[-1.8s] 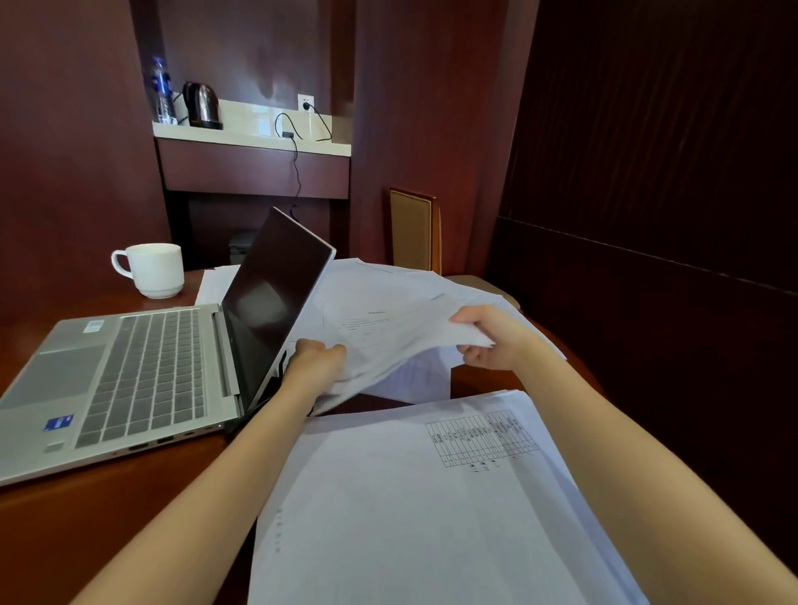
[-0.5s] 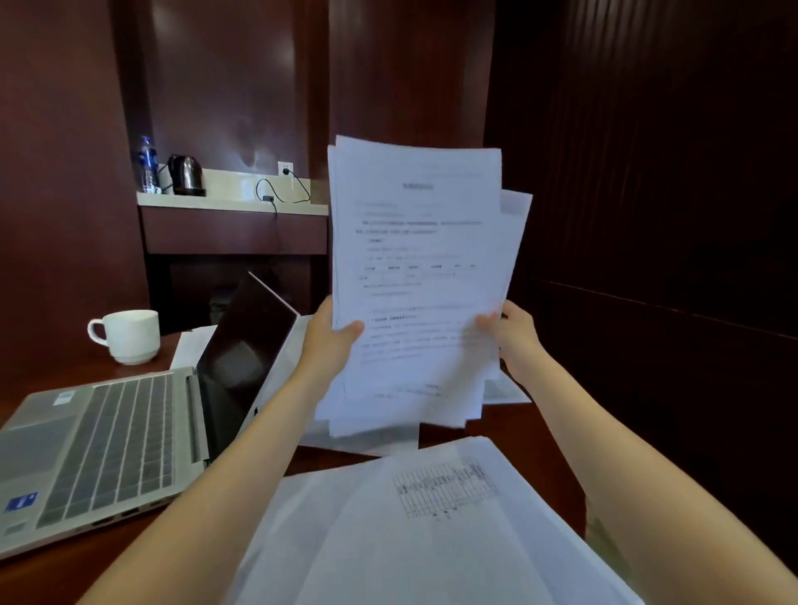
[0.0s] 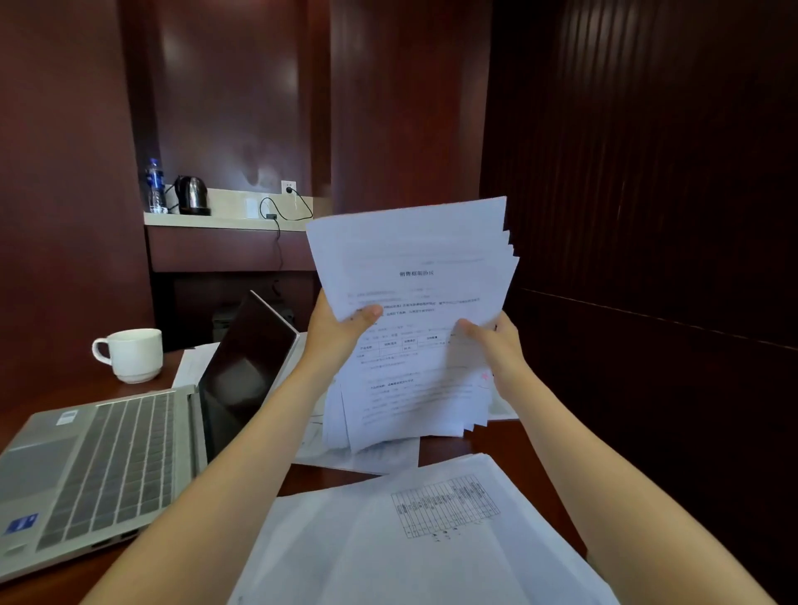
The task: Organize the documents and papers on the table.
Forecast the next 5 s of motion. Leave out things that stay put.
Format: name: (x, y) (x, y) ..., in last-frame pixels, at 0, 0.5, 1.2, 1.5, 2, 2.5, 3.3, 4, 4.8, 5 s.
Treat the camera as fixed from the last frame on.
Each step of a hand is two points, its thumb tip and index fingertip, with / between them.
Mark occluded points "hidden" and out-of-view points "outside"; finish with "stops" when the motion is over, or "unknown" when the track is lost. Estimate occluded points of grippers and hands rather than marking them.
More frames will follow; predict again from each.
printed documents with red stamp: (411, 324) (415, 333) (428, 295) (464, 340) (458, 382) (452, 377) (464, 379) (469, 382) (469, 371) (457, 380)
left hand: (380, 304)/(363, 278) (384, 288)/(321, 256) (369, 302)/(368, 298) (353, 356)/(348, 344) (381, 379)/(364, 352) (329, 352)/(337, 347) (391, 342)/(351, 328) (363, 325)/(390, 327) (407, 417)/(363, 351) (379, 368)/(368, 345)
right hand: (458, 320)/(470, 301) (454, 328)/(469, 304) (492, 353)/(492, 347) (544, 366)/(551, 362) (525, 379)/(530, 363) (563, 374)/(554, 369) (538, 372)/(537, 370) (545, 369)/(547, 367) (535, 346)/(537, 347) (537, 354)/(537, 350)

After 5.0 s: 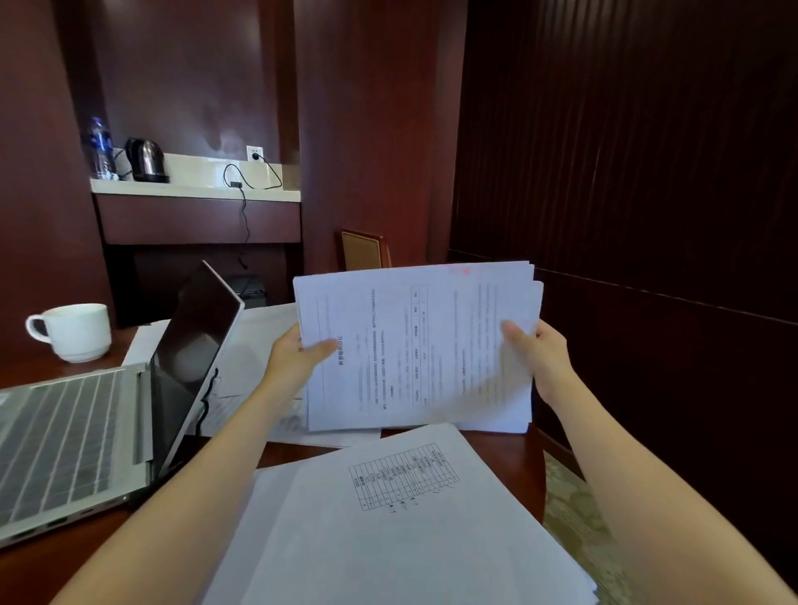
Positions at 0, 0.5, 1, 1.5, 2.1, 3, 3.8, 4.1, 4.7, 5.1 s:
printed documents with red stamp: (420, 349) (412, 336) (406, 351) (405, 343) (408, 333) (380, 499) (377, 529) (366, 526) (357, 550) (357, 550)
left hand: (337, 339)/(327, 315) (331, 301)/(320, 288) (333, 320)/(321, 310) (325, 338)/(319, 329) (325, 331)/(323, 321) (370, 406)/(375, 405) (385, 430)/(382, 445) (395, 425)/(394, 443) (368, 425)/(360, 409) (340, 421)/(325, 432)
right hand: (502, 321)/(503, 317) (493, 314)/(496, 301) (478, 336)/(485, 318) (466, 351)/(467, 336) (481, 319)/(476, 316) (446, 444)/(440, 431) (464, 585)/(418, 449) outside/(390, 493) (420, 472)/(414, 426) (393, 423)/(382, 400)

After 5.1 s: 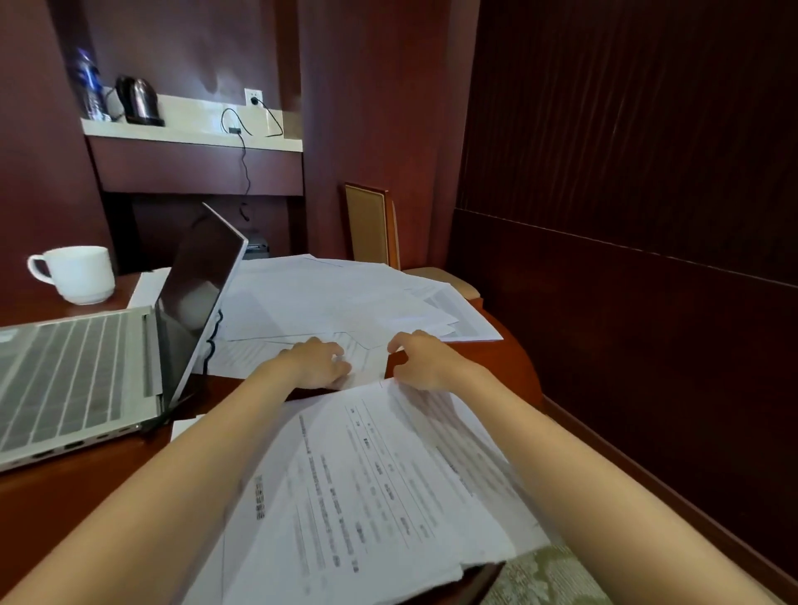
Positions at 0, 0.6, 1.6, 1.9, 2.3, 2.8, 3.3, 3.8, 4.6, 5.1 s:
bunch of white sheets with blank backs: (343, 322) (343, 322) (346, 324) (344, 322) (350, 327) (348, 332) (345, 326) (360, 330) (365, 318) (372, 305)
left hand: (345, 365)/(330, 375) (309, 337)/(305, 338) (339, 335)/(352, 328) (331, 348)/(357, 313) (264, 349)/(308, 316) (259, 361)/(306, 338) (308, 327)/(311, 306) (298, 341)/(312, 330) (291, 331)/(298, 334) (326, 322)/(325, 337)
right hand: (397, 367)/(387, 346) (339, 333)/(337, 330) (385, 328)/(394, 311) (383, 318)/(397, 299) (407, 333)/(407, 315) (401, 337)/(400, 329) (381, 322)/(372, 311) (424, 316)/(452, 318) (416, 333)/(414, 342) (361, 340)/(361, 352)

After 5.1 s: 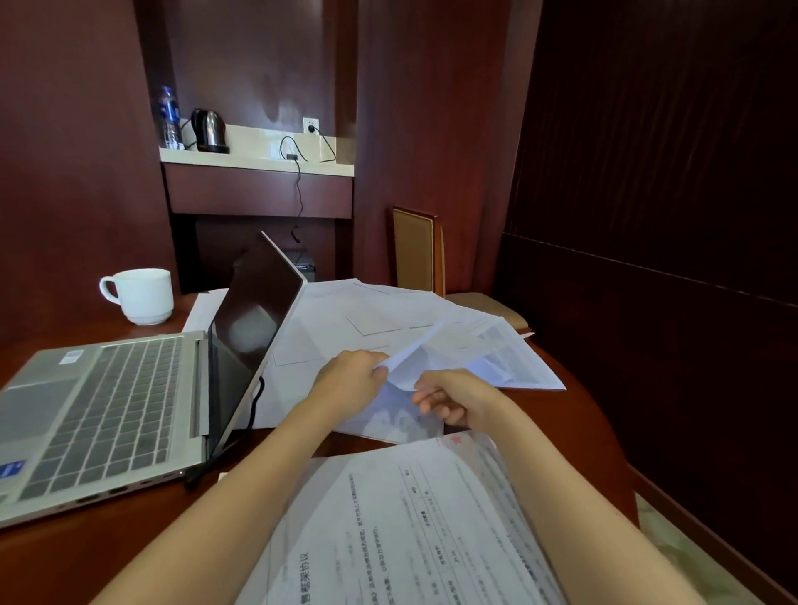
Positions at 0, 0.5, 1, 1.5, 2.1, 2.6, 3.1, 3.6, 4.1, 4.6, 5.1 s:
bunch of white sheets with blank backs: (430, 349) (452, 361) (424, 361) (397, 392) (410, 409) (402, 356) (373, 354) (443, 323) (445, 341) (449, 328) (447, 345)
left hand: (379, 364)/(377, 381) (408, 404)/(414, 393) (331, 364)/(372, 352) (321, 372)/(357, 364) (338, 433)/(385, 412) (358, 370)/(351, 308) (368, 371)/(381, 353) (356, 321)/(371, 288) (350, 354)/(352, 329) (354, 324)/(347, 310) (359, 324)/(350, 324)
right hand: (416, 387)/(416, 402) (392, 390)/(389, 392) (459, 385)/(496, 344) (457, 399)/(460, 396) (437, 416)/(429, 372) (446, 348)/(455, 342) (400, 406)/(381, 386) (510, 347)/(558, 338) (531, 356)/(559, 329) (555, 317)/(558, 311) (540, 338)/(541, 327)

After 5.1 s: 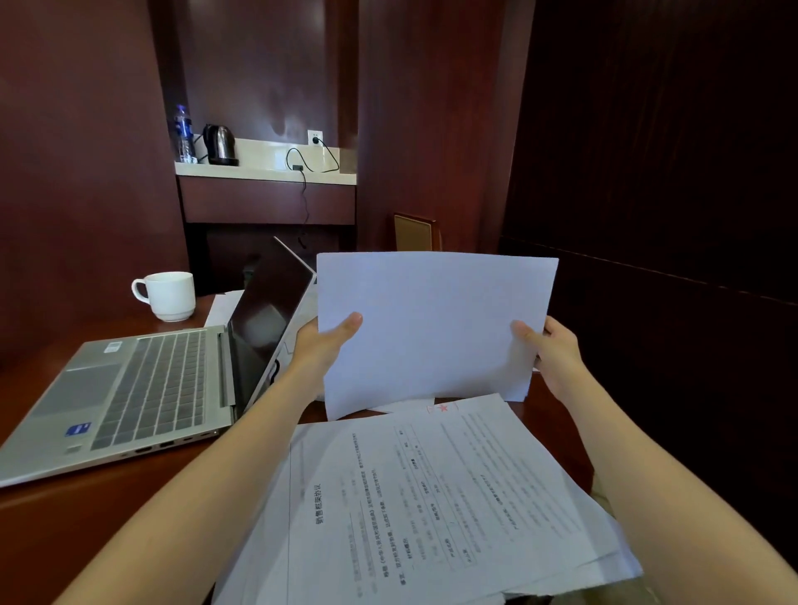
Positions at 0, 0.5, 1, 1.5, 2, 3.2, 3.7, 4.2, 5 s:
bunch of white sheets with blank backs: (434, 328) (433, 328) (454, 327) (429, 448) (427, 505) (410, 515) stops
bunch of white sheets with blank backs: hidden hidden hidden hidden (385, 367) (390, 364) (393, 360) (398, 348) (437, 388)
left hand: (359, 311)/(352, 312) (353, 304)/(347, 297) (364, 301)/(323, 260) (409, 358)/(407, 362) (414, 410)/(412, 409) (362, 391)/(352, 394) (345, 388)/(351, 395) (337, 358)/(370, 340) (379, 410)/(402, 420)
right hand: (513, 322)/(516, 314) (511, 328)/(511, 321) (532, 324)/(530, 321) (506, 409)/(494, 409) (505, 421)/(509, 421) (433, 368)/(425, 373) (398, 367)/(407, 366) (425, 366)/(425, 365) (511, 383)/(502, 386)

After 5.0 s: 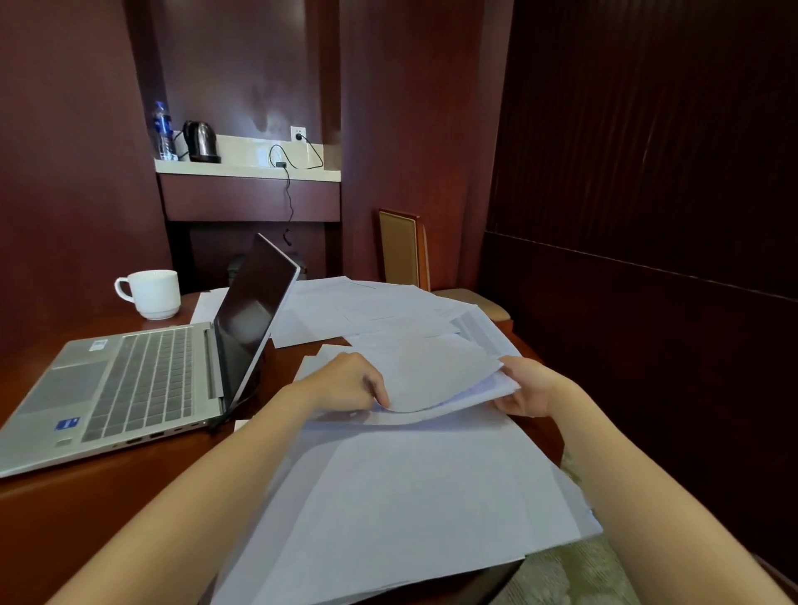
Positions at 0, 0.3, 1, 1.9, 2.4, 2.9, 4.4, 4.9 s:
bunch of white sheets with blank backs: (418, 374) (414, 375) (447, 320) (447, 319) (435, 385) (414, 461) (402, 486) (402, 486)
left hand: (363, 397)/(386, 406) (360, 395)/(380, 386) (356, 302)/(353, 294) (374, 292)/(363, 272) (393, 320)/(368, 302) (400, 365)/(388, 380) (400, 380)/(396, 364) (388, 378)/(389, 348)
right hand: (489, 368)/(481, 372) (473, 391)/(468, 379) (514, 336)/(515, 322) (517, 314)/(518, 307) (507, 367)/(499, 365) (488, 380)/(472, 378) (413, 374)/(420, 346) (427, 356)/(423, 356)

